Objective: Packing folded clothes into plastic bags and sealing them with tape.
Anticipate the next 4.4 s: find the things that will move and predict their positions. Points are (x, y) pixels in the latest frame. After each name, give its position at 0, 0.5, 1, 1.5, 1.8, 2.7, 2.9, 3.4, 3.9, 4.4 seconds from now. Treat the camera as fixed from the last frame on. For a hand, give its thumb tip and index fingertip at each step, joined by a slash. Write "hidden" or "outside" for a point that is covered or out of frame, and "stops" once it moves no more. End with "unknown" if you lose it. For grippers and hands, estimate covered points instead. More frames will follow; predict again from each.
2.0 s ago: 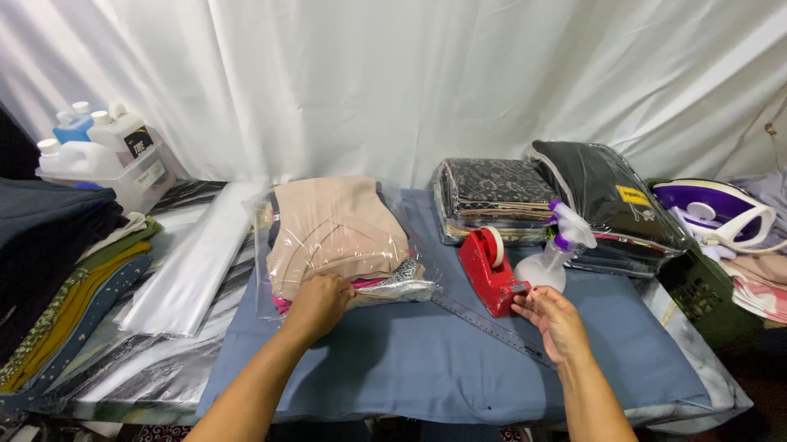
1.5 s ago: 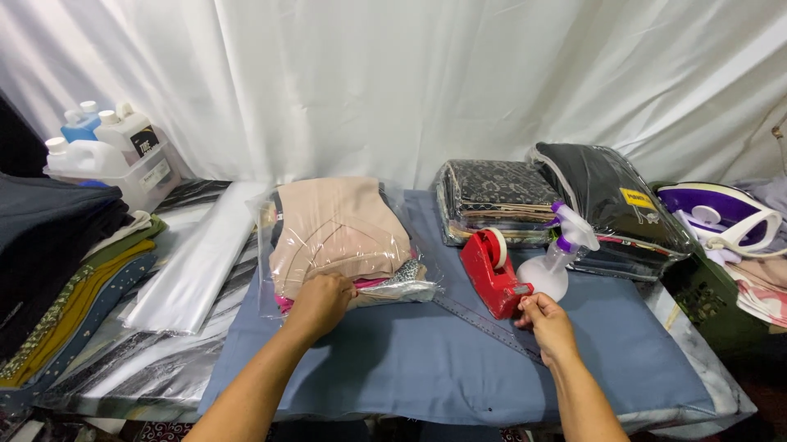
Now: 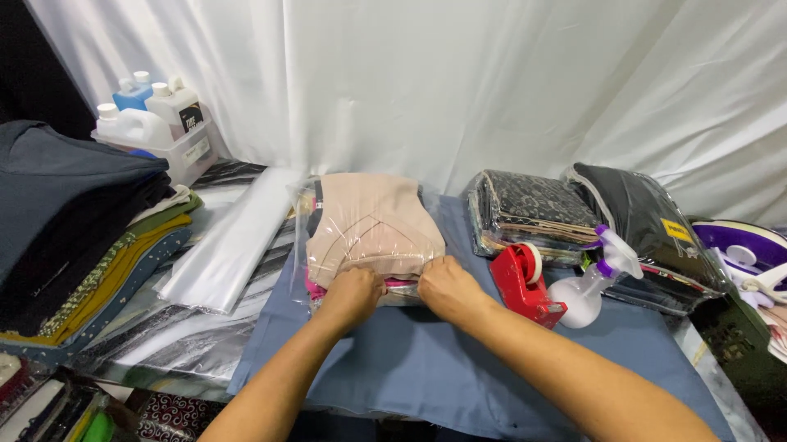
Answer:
left hand: (382, 288)/(381, 292) (383, 289)/(379, 292) (383, 292)/(374, 293) (356, 309)/(361, 287) (356, 302)/(356, 296) (355, 291)/(355, 295) stops
right hand: (433, 285)/(440, 278) (447, 239)/(453, 232) (392, 291)/(393, 288) (394, 293)/(399, 289) (393, 294)/(401, 289) (395, 280)/(400, 271) (397, 271)/(404, 265) (551, 289)/(555, 300) (555, 300)/(552, 304) (566, 324)/(563, 332)

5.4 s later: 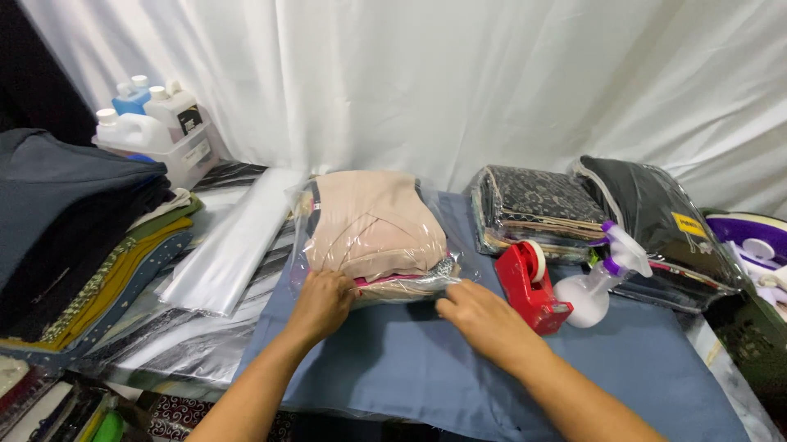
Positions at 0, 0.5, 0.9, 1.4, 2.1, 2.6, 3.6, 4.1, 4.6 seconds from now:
right hand: (448, 318)/(449, 311) (393, 294)/(399, 287) (384, 256)/(385, 252) (390, 282)/(383, 250) (364, 295)/(364, 285) (359, 294)/(364, 284) (385, 291)/(378, 273) (546, 282)/(552, 292) (554, 296)/(549, 302)

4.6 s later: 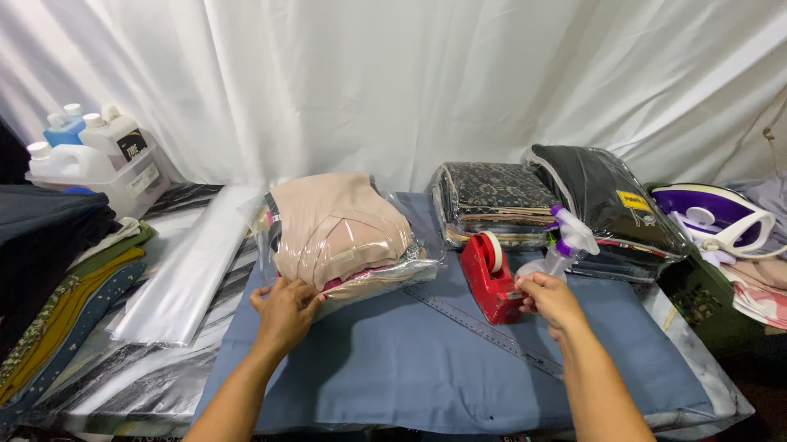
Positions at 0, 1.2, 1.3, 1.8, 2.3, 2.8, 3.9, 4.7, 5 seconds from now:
clear plastic bag of folded clothes with beige top: (342, 238) (340, 239) (342, 239) (340, 238) (337, 239) (339, 236) (332, 238) (319, 232) (317, 236)
left hand: (323, 298)/(319, 299) (323, 297)/(318, 299) (323, 297)/(318, 299) (324, 298)/(319, 298) (325, 297)/(318, 298) (318, 298)/(317, 296) (287, 291)/(288, 287) (330, 273)/(315, 246) (305, 252)/(287, 244)
right hand: (521, 282)/(517, 288) (526, 304)/(521, 310) (527, 303)/(522, 311) (520, 309)/(517, 316) (369, 309)/(370, 306) (329, 299)/(339, 296) (349, 230)/(343, 209) (372, 202)/(380, 178) (375, 233)/(389, 220)

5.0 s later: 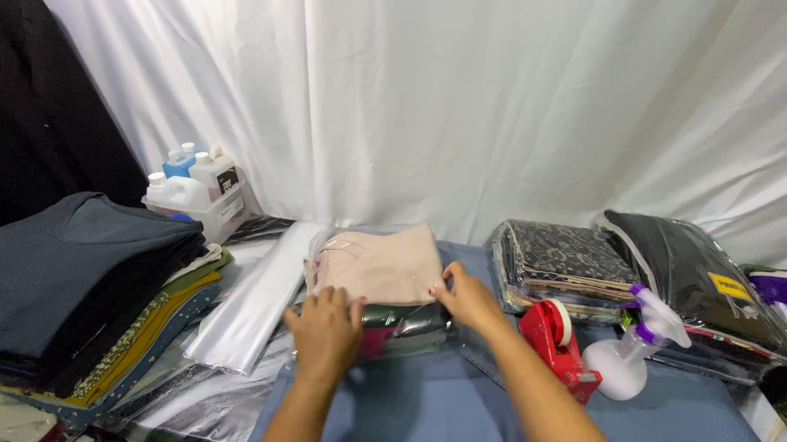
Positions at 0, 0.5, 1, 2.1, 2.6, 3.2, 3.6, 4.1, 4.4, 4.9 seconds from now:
clear plastic bag of folded clothes with beige top: (375, 287) (383, 286) (371, 282) (372, 274) (398, 298) (399, 297) (401, 292) (400, 284) (400, 285) (393, 290)
left hand: (363, 303)/(346, 292) (368, 300)/(340, 273) (355, 296)/(354, 276) (344, 327)/(328, 269) (374, 370)/(383, 286) (394, 358)/(411, 297) (409, 310)/(412, 273) (400, 282)/(409, 270) (414, 285)/(411, 265) (330, 269)/(337, 275)
right hand: (432, 290)/(447, 278) (441, 275)/(437, 272) (426, 311)/(423, 270) (445, 310)/(446, 305) (443, 372)/(458, 321) (430, 344)/(431, 310) (447, 301)/(438, 282) (433, 293)/(425, 278) (448, 287)/(436, 281) (477, 282)/(465, 299)

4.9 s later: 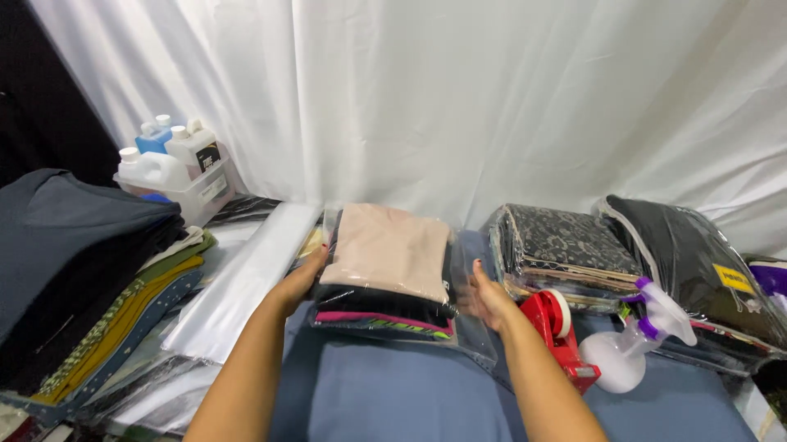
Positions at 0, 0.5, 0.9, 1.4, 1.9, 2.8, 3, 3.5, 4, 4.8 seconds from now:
clear plastic bag of folded clothes with beige top: (390, 270) (401, 295) (401, 299) (402, 286) (408, 286) (419, 291) (420, 287) (424, 278) (418, 273) (417, 271)
metal ruler: (495, 369) (495, 369) (495, 369) (495, 369) (495, 369) outside (552, 407) (529, 422) (446, 408) (417, 376)
left hand: (324, 248)/(331, 254) (337, 249)/(332, 250) (336, 250)/(347, 259) (317, 246)/(323, 239) (406, 351)/(425, 282) (429, 356)/(448, 285) (447, 358)/(474, 302) (440, 336)/(424, 272) (327, 328)/(325, 321) (325, 330)/(333, 314)
right hand: (478, 264)/(464, 280) (494, 249)/(468, 266) (465, 257)/(462, 260) (495, 270)/(488, 266) (440, 374)/(469, 323) (495, 378)/(513, 359) (516, 386)/(518, 375) (511, 414)/(493, 380) (384, 375)/(382, 357) (353, 342)/(351, 336)

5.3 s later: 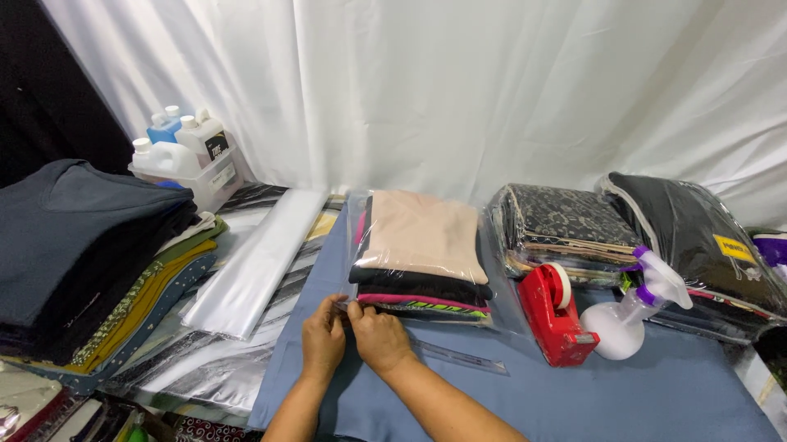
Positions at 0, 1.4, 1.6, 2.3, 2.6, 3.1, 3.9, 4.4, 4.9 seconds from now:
metal ruler: (423, 347) (574, 416) (570, 409) (561, 400) (562, 398) (562, 391) (495, 334) stops
left hand: (337, 313)/(344, 297) (511, 315)/(506, 313) (507, 317)/(504, 314) (505, 322)/(498, 311) (507, 320)/(501, 316) (513, 307)/(528, 263) (393, 210)/(364, 215) (398, 213)/(359, 220) (400, 216)/(361, 228)
right hand: (359, 316)/(359, 311) (499, 349)/(521, 345) (509, 339)/(528, 339) (507, 328)/(521, 321) (505, 328)/(520, 324) (525, 361)/(540, 351) (453, 224)/(481, 241) (452, 226)/(481, 245) (453, 229)/(457, 257)

